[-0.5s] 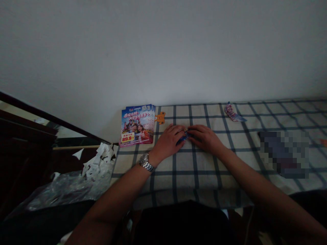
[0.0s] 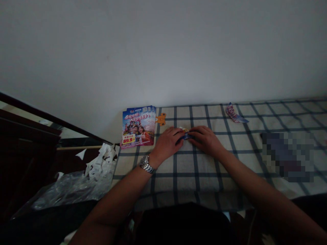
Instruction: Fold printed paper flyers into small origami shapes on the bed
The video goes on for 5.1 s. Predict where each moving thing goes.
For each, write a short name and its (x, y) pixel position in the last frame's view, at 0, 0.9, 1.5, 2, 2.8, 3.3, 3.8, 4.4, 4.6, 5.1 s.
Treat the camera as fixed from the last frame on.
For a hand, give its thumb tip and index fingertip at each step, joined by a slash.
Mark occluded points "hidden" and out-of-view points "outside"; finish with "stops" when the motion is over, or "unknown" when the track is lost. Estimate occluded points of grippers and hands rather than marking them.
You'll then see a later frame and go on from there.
folded colorful paper flyer: (186, 136) (188, 135) (188, 136) (187, 134) (187, 129) stops
left hand: (183, 140)/(187, 135) (186, 141)/(188, 137) (186, 141)/(187, 140) (185, 139)/(186, 137) (183, 132)/(186, 130) (182, 128)/(183, 127) (185, 133)/(187, 128) (180, 128)/(182, 126) stops
right hand: (190, 140)/(187, 135) (192, 137)/(189, 136) (192, 138)/(189, 138) (192, 138)/(189, 134) (190, 138)/(186, 133) (192, 138)/(186, 134) (192, 137)/(187, 135) (189, 136)/(184, 134) (189, 134)/(185, 132) (193, 132)/(188, 129)

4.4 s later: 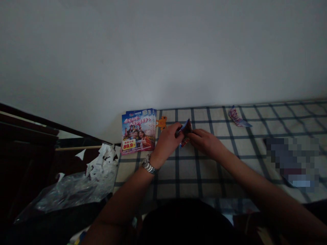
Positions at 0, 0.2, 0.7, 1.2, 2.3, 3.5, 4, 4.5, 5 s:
folded colorful paper flyer: (186, 132) (186, 132) (188, 133) (189, 135) (190, 134) (190, 134) (188, 139) stops
left hand: (182, 133)/(184, 130) (181, 132)/(183, 129) (183, 131)/(183, 129) (184, 132)/(186, 128) (184, 137)/(186, 129) (183, 137)/(186, 131) (182, 128)/(181, 133) (183, 130)/(181, 136) (184, 130)/(181, 136)
right hand: (191, 141)/(186, 139) (191, 140)/(187, 137) (195, 137)/(190, 134) (196, 136)/(193, 136) (196, 133)/(193, 128) (200, 131)/(194, 128) (195, 137)/(190, 133) stops

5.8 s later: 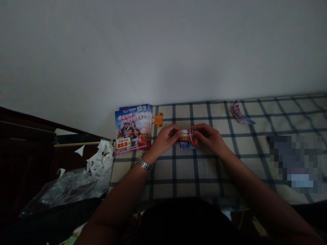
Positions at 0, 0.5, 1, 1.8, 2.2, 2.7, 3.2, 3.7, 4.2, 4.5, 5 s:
left hand: (184, 132)/(181, 135) (182, 130)/(179, 132) (184, 133)/(183, 131) (181, 132)/(181, 122) (182, 133)/(180, 126) (184, 135)/(183, 129) (185, 134)/(186, 131) (184, 133)/(184, 132) stops
right hand: (194, 133)/(192, 129) (195, 133)/(193, 126) (194, 135)/(191, 127) (199, 128)/(195, 126) (194, 133)/(193, 125) (194, 132)/(192, 125) (193, 132)/(191, 128) (189, 137)/(187, 129) (191, 135)/(186, 128) stops

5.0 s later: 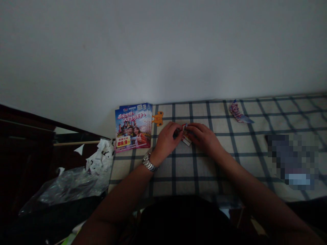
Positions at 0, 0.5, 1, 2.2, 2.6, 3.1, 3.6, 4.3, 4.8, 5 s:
left hand: (182, 132)/(182, 131) (183, 132)/(183, 130) (185, 135)/(186, 130) (185, 135)/(187, 129) (183, 134)/(186, 129) (186, 136)/(188, 128) (186, 137)/(188, 127) (185, 136)/(190, 130) (184, 134)/(188, 126) (182, 132)/(183, 127)
right hand: (189, 135)/(184, 128) (190, 134)/(187, 131) (192, 133)/(187, 128) (192, 133)/(188, 132) (191, 136)/(188, 130) (190, 139)/(187, 129) (192, 139)/(188, 127) (195, 132)/(193, 128) stops

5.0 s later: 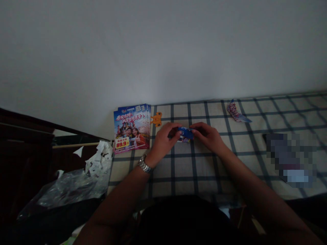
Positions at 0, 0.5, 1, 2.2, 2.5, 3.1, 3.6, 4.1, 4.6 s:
left hand: (180, 132)/(182, 127) (178, 131)/(178, 127) (185, 137)/(184, 127) (181, 133)/(182, 129) (181, 132)/(182, 128) (181, 132)/(182, 129) (182, 134)/(183, 130) (186, 137)/(185, 132) (185, 137)/(183, 128)
right hand: (192, 132)/(191, 128) (192, 132)/(192, 124) (192, 132)/(191, 127) (189, 135)/(183, 128) (189, 135)/(182, 128) (189, 135)/(182, 130) (187, 136)/(182, 131) (190, 133)/(186, 128) (188, 134)/(185, 128)

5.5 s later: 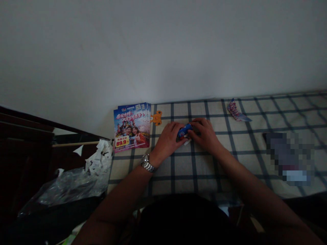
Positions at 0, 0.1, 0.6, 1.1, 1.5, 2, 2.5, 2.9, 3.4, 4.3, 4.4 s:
left hand: (187, 139)/(186, 128) (188, 139)/(186, 128) (182, 129)/(181, 127) (180, 129)/(180, 128) (181, 129)/(181, 128) (181, 127)/(179, 129) (182, 130)/(180, 131) (185, 133)/(183, 133) stops
right hand: (189, 131)/(189, 124) (190, 131)/(189, 124) (192, 130)/(194, 125) (192, 129)/(192, 128) (194, 127)/(192, 129) (194, 127)/(193, 130) (193, 128)/(192, 130) (191, 130)/(191, 131) (191, 131)/(191, 127) stops

